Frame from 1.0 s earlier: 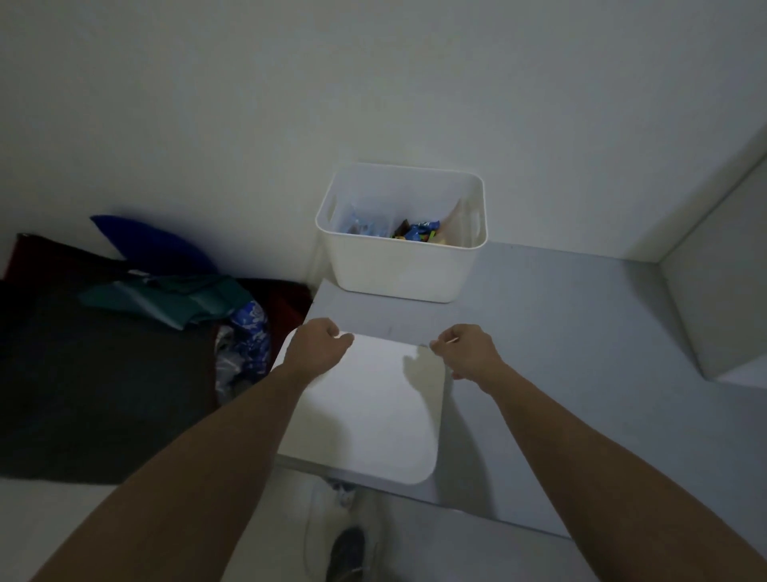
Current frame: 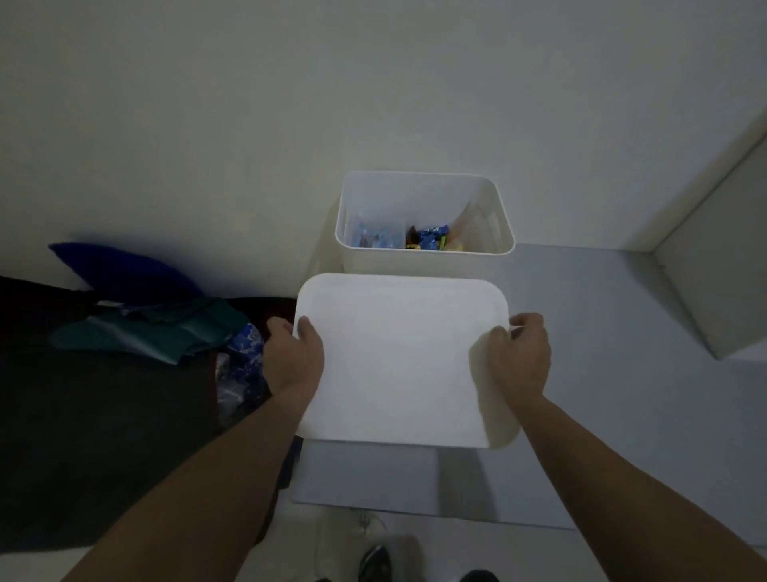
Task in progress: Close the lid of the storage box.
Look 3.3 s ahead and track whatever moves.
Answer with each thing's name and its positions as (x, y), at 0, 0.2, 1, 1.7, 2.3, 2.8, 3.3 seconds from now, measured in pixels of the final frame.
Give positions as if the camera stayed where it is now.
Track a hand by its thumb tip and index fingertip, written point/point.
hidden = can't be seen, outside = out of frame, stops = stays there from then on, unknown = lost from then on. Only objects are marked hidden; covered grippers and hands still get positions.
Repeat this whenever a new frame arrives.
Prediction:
white plastic storage box lid: (404, 358) (408, 318) (426, 206) (425, 211) stops
left hand: (300, 317)/(289, 330) (302, 275)/(288, 290) (339, 208)/(351, 204) (344, 206)/(337, 197) (367, 208)/(352, 205) (389, 209)/(360, 187) (389, 208)/(360, 184)
right hand: (504, 332)/(514, 322) (510, 291)/(522, 284) (515, 199)/(511, 186) (507, 208)/(503, 198) (473, 208)/(483, 213) (463, 209)/(478, 192) (462, 209)/(477, 197)

